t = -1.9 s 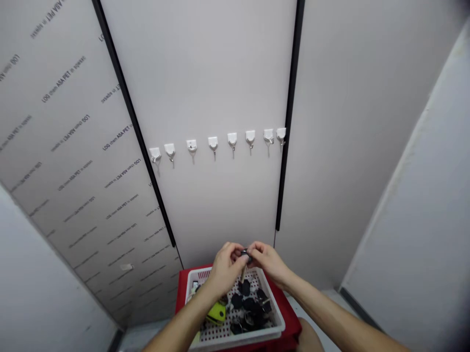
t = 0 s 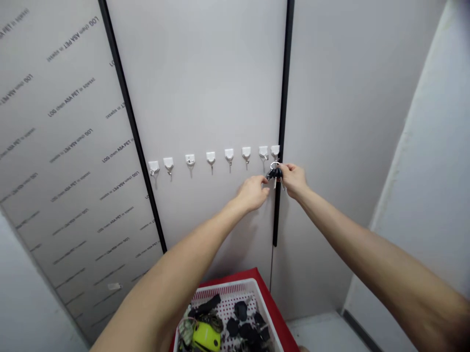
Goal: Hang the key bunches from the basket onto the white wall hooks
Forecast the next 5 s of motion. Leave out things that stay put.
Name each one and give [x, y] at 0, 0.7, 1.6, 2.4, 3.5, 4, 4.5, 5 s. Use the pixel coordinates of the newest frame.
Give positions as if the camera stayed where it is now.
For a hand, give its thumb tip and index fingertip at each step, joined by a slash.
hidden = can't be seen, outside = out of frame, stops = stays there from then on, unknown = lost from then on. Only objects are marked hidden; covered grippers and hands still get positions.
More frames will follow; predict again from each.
bunch of black-headed keys: hidden hidden [236, 318] [245, 244] [264, 174] stops
bunch of black and silver keys: hidden hidden hidden hidden [248, 337] [246, 334] [244, 331] [236, 277]
left hand: [267, 189]/[268, 183] [256, 231]/[259, 220] [228, 329]/[229, 321] [239, 234]/[240, 235] [246, 262]/[245, 252] [251, 349]/[245, 332] [245, 347]/[245, 333] [235, 285]/[234, 279]
right hand: [278, 165]/[276, 168] [288, 176]/[285, 175] [239, 322]/[235, 312] [244, 232]/[244, 237] [259, 211]/[252, 207] [246, 331]/[248, 328] [254, 336]/[245, 331] [245, 272]/[241, 277]

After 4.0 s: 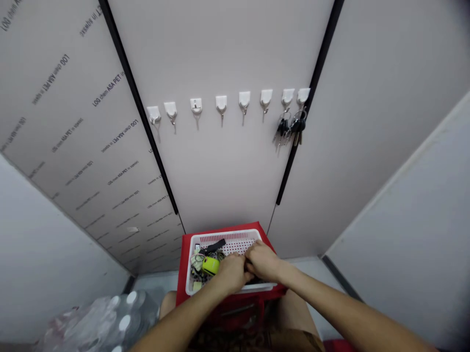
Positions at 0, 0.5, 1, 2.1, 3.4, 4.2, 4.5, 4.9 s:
bunch of black and silver keys: [250, 266] [248, 265] [244, 225] [276, 131] [265, 126] stops
black keys with oval fob: hidden hidden hidden [251, 262] [245, 263] [240, 253] [240, 246] [236, 236]
left hand: [252, 276]/[247, 265] [247, 274]/[248, 266] [243, 231]/[242, 227] [270, 138]/[271, 129] [242, 274]/[244, 264] [231, 259]/[237, 253] [230, 237]/[233, 237] [223, 227]/[221, 225]
right hand: [248, 265]/[250, 263] [256, 268]/[248, 265] [253, 222]/[248, 226] [279, 119]/[279, 124] [252, 270]/[249, 267] [252, 257]/[248, 260] [244, 254]/[235, 246] [242, 241]/[240, 240]

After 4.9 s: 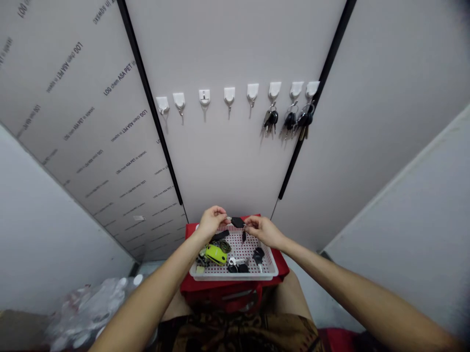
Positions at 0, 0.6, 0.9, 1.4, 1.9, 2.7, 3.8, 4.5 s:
black keys with oval fob: [239, 224] [250, 158] [257, 111] [251, 122] stops
black keys on a ring: [238, 266] [238, 266] [238, 266] [238, 266] [238, 266] [238, 266] [231, 239] [219, 146]
left hand: [227, 215]/[225, 214] [240, 174]/[242, 158] [248, 130]/[247, 111] [244, 157]/[240, 141] [238, 268]/[243, 258] [235, 249]/[235, 248] [223, 236]/[226, 222] [227, 164]/[228, 154]
right hand: [244, 229]/[242, 229] [248, 143]/[249, 148] [257, 94]/[255, 102] [256, 109]/[252, 116] [245, 232]/[239, 230] [246, 244]/[240, 244] [235, 229]/[238, 233] [232, 146]/[233, 151]

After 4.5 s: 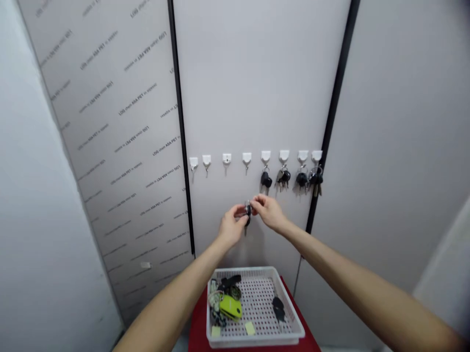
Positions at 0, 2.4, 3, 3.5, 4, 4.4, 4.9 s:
black keys on a ring: [248, 214] [244, 186] stops
small pair of black keys: [278, 309] [228, 215] [220, 195] [227, 194] [224, 164] [224, 162] [220, 163]
right hand: [251, 203]/[252, 207] [236, 211]/[234, 212] [228, 192]/[225, 194] [232, 188]/[231, 189] [228, 162]/[228, 163] [229, 158]/[229, 160] [226, 163]/[225, 166]

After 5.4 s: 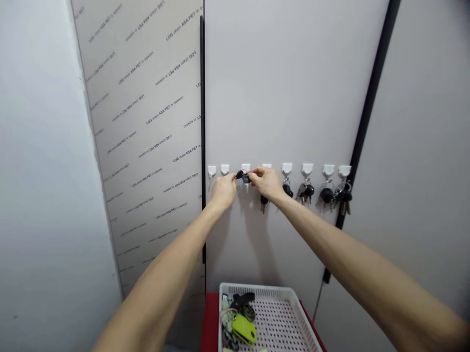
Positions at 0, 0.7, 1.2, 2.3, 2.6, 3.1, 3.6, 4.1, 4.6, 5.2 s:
small pair of black keys: [243, 177] [243, 179] [244, 188] stops
bunch of brass and silver keys: [249, 313] [249, 313] [249, 313] hidden hidden [271, 304] [294, 292] [275, 280] [229, 232] [225, 196]
keychain with lime-green fob and black strap: [242, 328] [242, 328] [242, 328] [236, 326] [240, 320] [235, 308] [236, 308] [256, 346] stops
left hand: [234, 181]/[239, 178] [233, 180]/[236, 182] [233, 210]/[236, 205] [226, 297]/[228, 301] [234, 293]/[237, 298] [228, 294]/[231, 297] [228, 282]/[230, 284] [256, 272]/[256, 263] [234, 210]/[236, 214] [218, 190]/[222, 185]
right hand: [248, 175]/[247, 176] [246, 175]/[248, 185] [245, 200]/[243, 205] [268, 318]/[260, 317] [260, 323]/[248, 310] [272, 301]/[270, 309] [300, 282]/[301, 289] [278, 253]/[277, 259] [237, 219]/[238, 223] [227, 186]/[225, 186]

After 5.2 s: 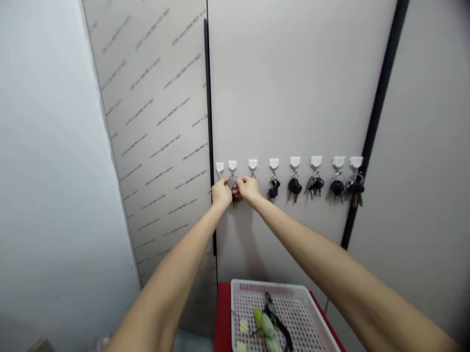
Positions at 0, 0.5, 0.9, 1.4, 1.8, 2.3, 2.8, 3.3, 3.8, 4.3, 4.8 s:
keychain with lime-green fob and black strap: [265, 326] [265, 326] [275, 331] [271, 332] [266, 332] [234, 277] [210, 228] [215, 228] [232, 221] [232, 221] [224, 228]
white perforated plastic basket: [278, 321] [278, 321] [278, 321] [278, 321] [278, 334] [271, 314] stops
left hand: [227, 186]/[230, 180] [255, 312]/[260, 309] [270, 342]/[268, 326] [260, 340]/[271, 329] [251, 319]/[258, 311] [245, 232]/[244, 239] [222, 186]/[222, 191] [219, 201]/[219, 194] [263, 196]/[245, 173] [300, 202]/[271, 169] [227, 200]/[223, 200]
right hand: [236, 180]/[234, 181] [270, 312]/[261, 315] [268, 310]/[278, 322] [263, 298]/[268, 313] [276, 322]/[266, 318] [234, 226]/[233, 221] [220, 176]/[221, 179] [224, 194]/[221, 194] [287, 200]/[297, 173] [303, 203]/[322, 170] [258, 190]/[260, 179]

